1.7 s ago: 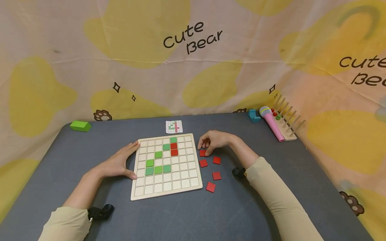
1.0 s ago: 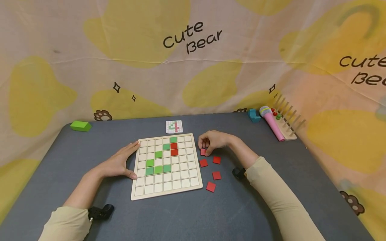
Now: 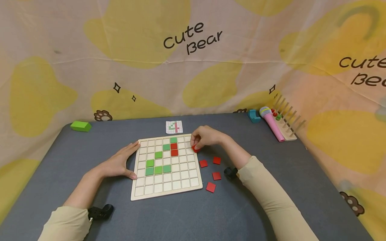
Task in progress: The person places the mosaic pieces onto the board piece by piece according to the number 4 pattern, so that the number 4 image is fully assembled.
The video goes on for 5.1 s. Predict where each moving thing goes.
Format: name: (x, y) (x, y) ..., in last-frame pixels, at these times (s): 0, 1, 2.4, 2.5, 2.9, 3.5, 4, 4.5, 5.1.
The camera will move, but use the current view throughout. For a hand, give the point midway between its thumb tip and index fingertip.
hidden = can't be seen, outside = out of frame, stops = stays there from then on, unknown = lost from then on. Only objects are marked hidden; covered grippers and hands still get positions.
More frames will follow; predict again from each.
red square mosaic tile: (195, 149) (176, 157) (175, 160) stops
right hand: (191, 148) (173, 155) (176, 156) (179, 155) (189, 152) (198, 158) (200, 162) (201, 162) (201, 158)

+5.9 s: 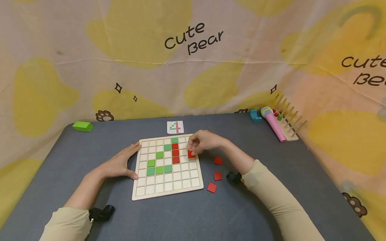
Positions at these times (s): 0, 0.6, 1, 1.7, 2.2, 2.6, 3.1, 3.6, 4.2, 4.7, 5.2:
red square mosaic tile: (191, 155) (180, 162) (177, 165) stops
red square mosaic tile: (218, 161) (218, 161) (218, 161) (218, 161) (218, 161) (218, 161) (218, 161) (218, 161) (218, 161) (216, 158) (209, 156)
right hand: (189, 153) (179, 159) (176, 163) (175, 165) (180, 161) (196, 155) (213, 157) (216, 160) (216, 162) (214, 158) (206, 155)

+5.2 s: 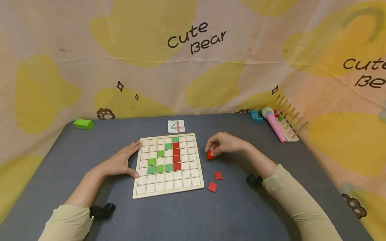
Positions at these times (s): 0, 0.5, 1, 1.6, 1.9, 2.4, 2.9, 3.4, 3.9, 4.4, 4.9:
red square mosaic tile: (210, 155) (197, 159) (185, 165) (179, 173) stops
right hand: (207, 154) (195, 158) (183, 164) (177, 171) (177, 172) (179, 170) (193, 164) (213, 169) (216, 175) (216, 177) (216, 174)

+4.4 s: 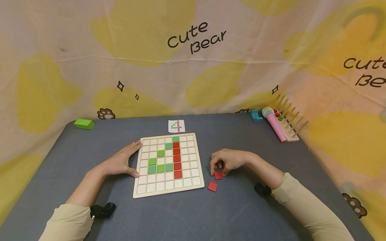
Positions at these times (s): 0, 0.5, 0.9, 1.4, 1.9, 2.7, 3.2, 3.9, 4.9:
red square mosaic tile: (218, 175) (216, 172) (214, 171) (204, 166) (190, 170) (179, 181) stops
right hand: (216, 177) (216, 173) (212, 170) (199, 166) (187, 169) (177, 179) (178, 181) (180, 177) (208, 178)

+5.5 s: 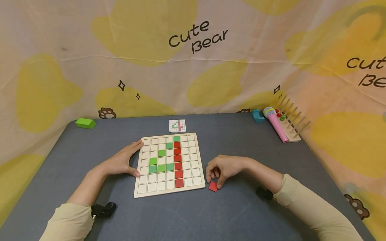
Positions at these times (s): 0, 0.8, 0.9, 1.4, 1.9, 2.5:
red square mosaic tile: (213, 187) (214, 184) (214, 183) (210, 178) (198, 166) (187, 162)
right hand: (211, 186) (213, 186) (213, 184) (209, 177) (195, 167) (184, 160)

